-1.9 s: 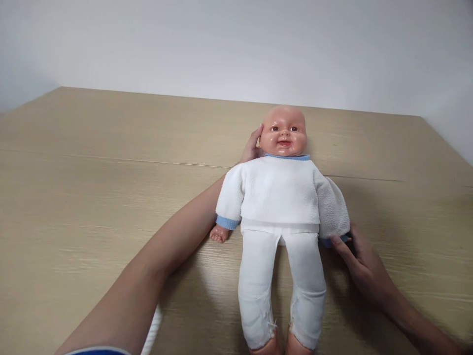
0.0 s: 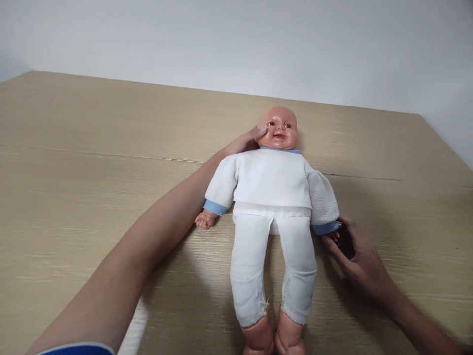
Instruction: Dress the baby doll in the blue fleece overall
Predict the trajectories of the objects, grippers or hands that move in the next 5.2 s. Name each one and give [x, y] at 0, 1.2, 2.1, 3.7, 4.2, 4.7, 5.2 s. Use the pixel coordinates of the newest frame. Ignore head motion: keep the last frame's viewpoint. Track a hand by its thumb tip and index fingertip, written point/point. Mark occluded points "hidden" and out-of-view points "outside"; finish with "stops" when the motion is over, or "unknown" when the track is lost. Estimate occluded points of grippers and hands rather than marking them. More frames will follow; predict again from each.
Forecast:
blue fleece overall: hidden hidden hidden [321, 344] outside hidden hidden
left hand: [267, 125]/[281, 130] [272, 132]/[281, 133] [260, 127]/[269, 130] [309, 345]/[306, 304] outside unknown
right hand: [324, 236]/[326, 221] [324, 238]/[326, 220] [322, 233]/[326, 215] outside/[328, 326] outside unknown

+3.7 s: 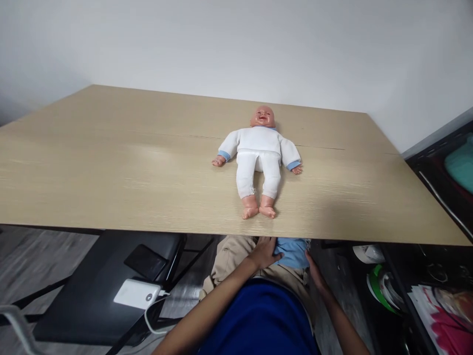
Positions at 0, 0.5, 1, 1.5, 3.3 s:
blue fleece overall: [291, 253] [290, 274] [285, 203] [270, 145] [260, 158]
left hand: [284, 257]/[284, 238] [268, 310]/[268, 283] [257, 213]/[268, 173] [266, 113]/[258, 112] unknown
right hand: [310, 249]/[297, 245] [303, 276]/[305, 270] [288, 195]/[287, 173] [279, 132]/[267, 94] [277, 148]/[273, 133]

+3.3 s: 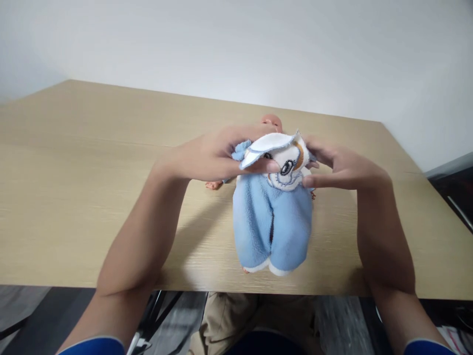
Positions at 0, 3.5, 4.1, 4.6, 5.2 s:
blue fleece overall: [273, 202] [282, 176] [293, 214] [271, 248] [267, 227]
right hand: [299, 192]/[292, 165] [296, 190]/[274, 168] [290, 213]/[281, 194] [269, 248]/[276, 246] [268, 223]/[274, 219]

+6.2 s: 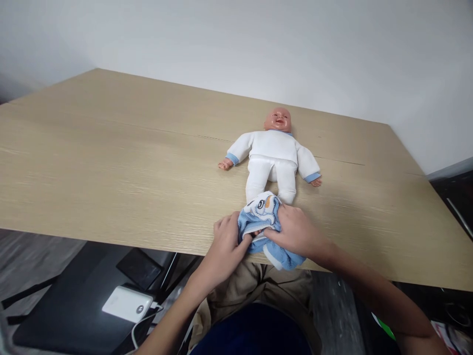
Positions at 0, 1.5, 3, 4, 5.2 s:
blue fleece overall: [266, 229] [282, 205] [282, 205] [285, 203] [286, 201]
left hand: [250, 231]/[249, 226] [279, 185]/[276, 175] [282, 203]/[285, 201] [275, 208]/[282, 203] [279, 212]/[286, 205]
right hand: [262, 228]/[269, 221] [292, 192]/[286, 180] [306, 204]/[298, 207] unknown

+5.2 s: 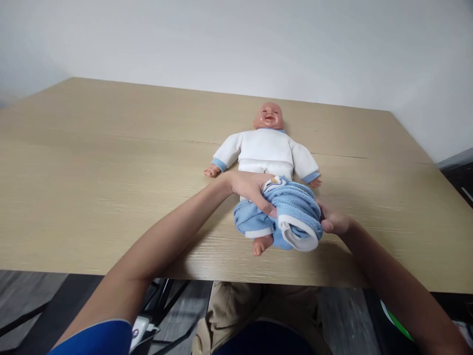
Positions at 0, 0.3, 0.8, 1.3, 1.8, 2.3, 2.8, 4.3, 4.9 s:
blue fleece overall: [281, 211] [280, 208] [280, 207] [280, 208] [288, 215] [286, 234] [283, 242] [278, 216] [270, 213]
left hand: [272, 227]/[282, 216] [275, 219]/[280, 212] [270, 206]/[276, 201] [274, 223]/[285, 211] [291, 229]/[309, 211] [290, 231]/[297, 222] [274, 236]/[284, 217] [275, 226]/[272, 213] [251, 203]/[248, 198]
right hand: [323, 229]/[291, 220] [310, 197]/[295, 204] [317, 219]/[294, 205] [297, 208]/[288, 196] [300, 214]/[294, 208] [289, 246]/[287, 229] [294, 250]/[294, 239] [296, 226]/[298, 217] [297, 198]/[299, 198]

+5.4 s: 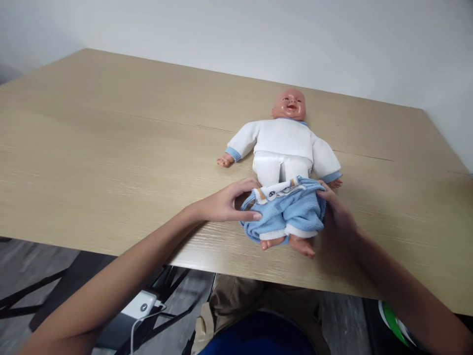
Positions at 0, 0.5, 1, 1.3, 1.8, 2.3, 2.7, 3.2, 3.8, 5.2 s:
baby doll in white clothes: [283, 155] [283, 155] [283, 155] [283, 155] [283, 155] [283, 155] [283, 155] [283, 155] [283, 155] [293, 170]
blue fleece overall: [285, 208] [283, 203] [279, 197] [279, 197] [278, 188] [286, 174] [285, 172] [285, 175] [284, 184] [279, 183]
left hand: [263, 219]/[263, 204] [259, 187]/[270, 175] [256, 174]/[253, 175] [256, 167]/[249, 166] [256, 154]/[251, 155] [271, 141]/[265, 147] [270, 137]/[262, 145] [273, 137]/[260, 150] [269, 148]/[263, 155] [256, 151]/[258, 144]
right hand: [314, 189]/[309, 190] [310, 186]/[307, 188] [309, 183]/[302, 183] [307, 182]/[300, 184] [302, 181]/[306, 182] [310, 162]/[313, 162] [307, 164]/[308, 164] [309, 149]/[309, 156] [316, 156]/[312, 164] [314, 179]/[310, 169]

